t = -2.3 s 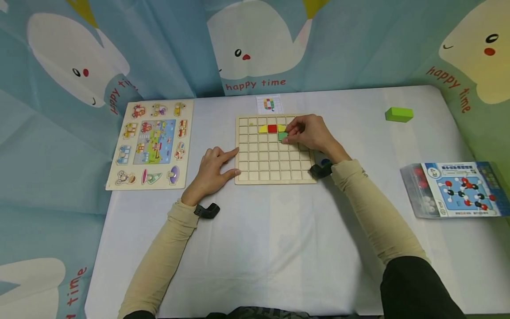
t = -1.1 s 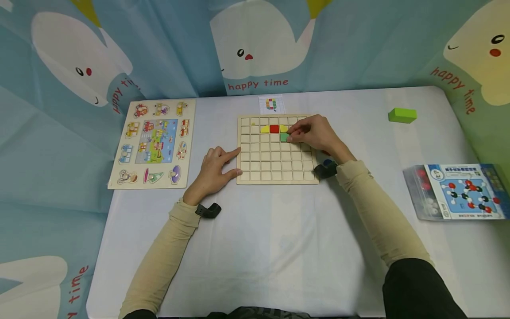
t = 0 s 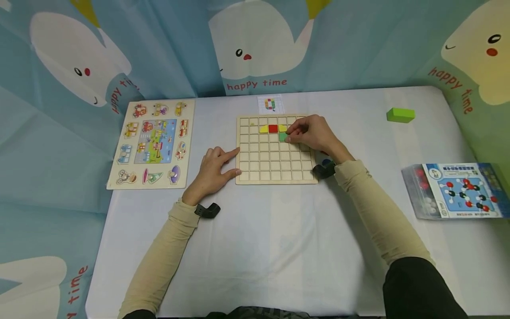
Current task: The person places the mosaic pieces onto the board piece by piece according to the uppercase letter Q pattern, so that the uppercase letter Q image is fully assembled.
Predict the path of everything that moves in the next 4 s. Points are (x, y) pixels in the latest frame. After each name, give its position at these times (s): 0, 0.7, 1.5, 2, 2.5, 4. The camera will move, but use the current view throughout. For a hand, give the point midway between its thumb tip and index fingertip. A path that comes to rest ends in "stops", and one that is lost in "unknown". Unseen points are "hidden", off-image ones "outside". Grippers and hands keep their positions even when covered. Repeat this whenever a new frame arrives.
green square tile: hidden hidden (338, 156) (338, 156) (338, 156) (336, 143)
right hand: (298, 137) (298, 137) (319, 137) (344, 151) (350, 159) (349, 143)

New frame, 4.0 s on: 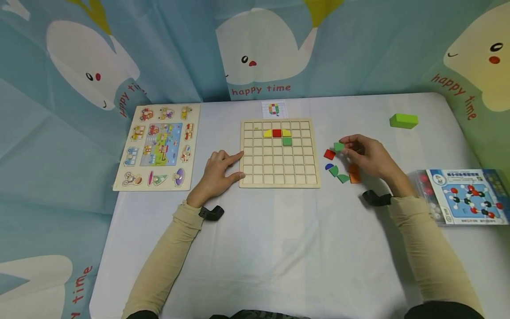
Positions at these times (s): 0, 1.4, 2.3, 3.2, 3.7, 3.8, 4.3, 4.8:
green square tile: (339, 147) (291, 148) (290, 149) stops
right hand: (352, 148) (304, 148) (302, 149) (300, 150) (301, 151) (303, 150) (337, 147) (364, 161)

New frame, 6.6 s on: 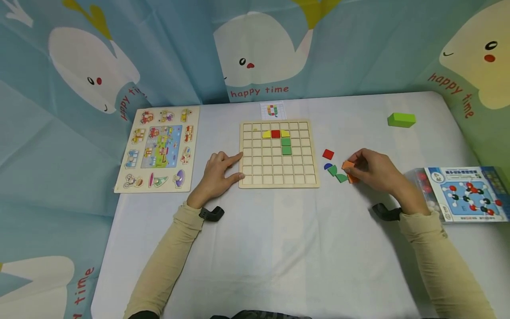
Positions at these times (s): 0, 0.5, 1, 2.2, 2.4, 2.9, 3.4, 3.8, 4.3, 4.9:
orange square tile: (348, 166) (349, 161) (344, 156) (293, 142) (285, 142) (271, 143) (267, 142) stops
right hand: (358, 167) (359, 162) (355, 156) (303, 143) (296, 142) (281, 142) (278, 142) (278, 143) (277, 144) (319, 150)

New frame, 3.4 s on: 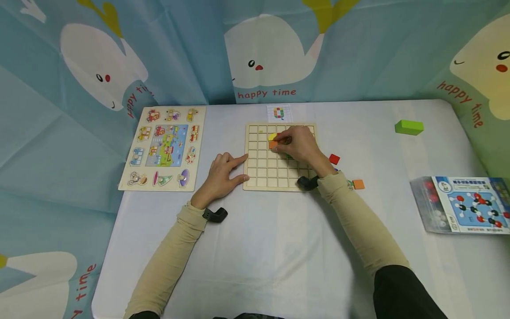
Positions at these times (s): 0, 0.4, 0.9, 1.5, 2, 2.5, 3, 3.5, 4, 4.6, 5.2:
orange square tile: (359, 184) (359, 184) (359, 184) (359, 184) (359, 184) (359, 185) (359, 182) (362, 173) (338, 160) (301, 151) (286, 148)
right hand: (284, 145) (284, 145) (283, 146) (325, 154) (362, 173) (370, 186) (369, 184) (372, 175) (348, 161) (311, 151) (298, 150)

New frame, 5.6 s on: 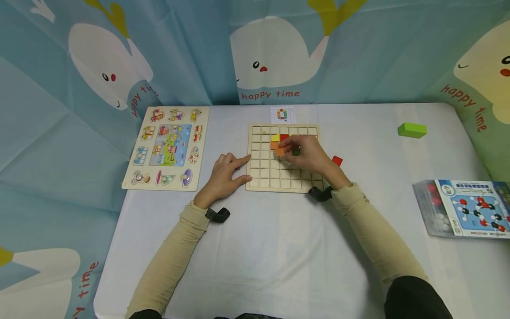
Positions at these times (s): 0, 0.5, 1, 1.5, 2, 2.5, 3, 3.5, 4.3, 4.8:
right hand: (291, 153) (287, 155) (286, 155) (285, 155) (284, 155) (299, 154) (336, 160) (353, 180) (352, 185) (343, 185)

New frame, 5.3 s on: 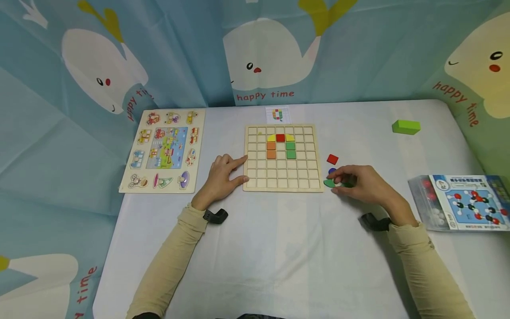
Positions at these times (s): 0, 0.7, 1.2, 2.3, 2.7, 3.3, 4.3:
green quarter-circle tile: (329, 183) (329, 182) (325, 170) (283, 162) (273, 164) stops
right hand: (342, 187) (342, 184) (339, 172) (297, 164) (286, 165) stops

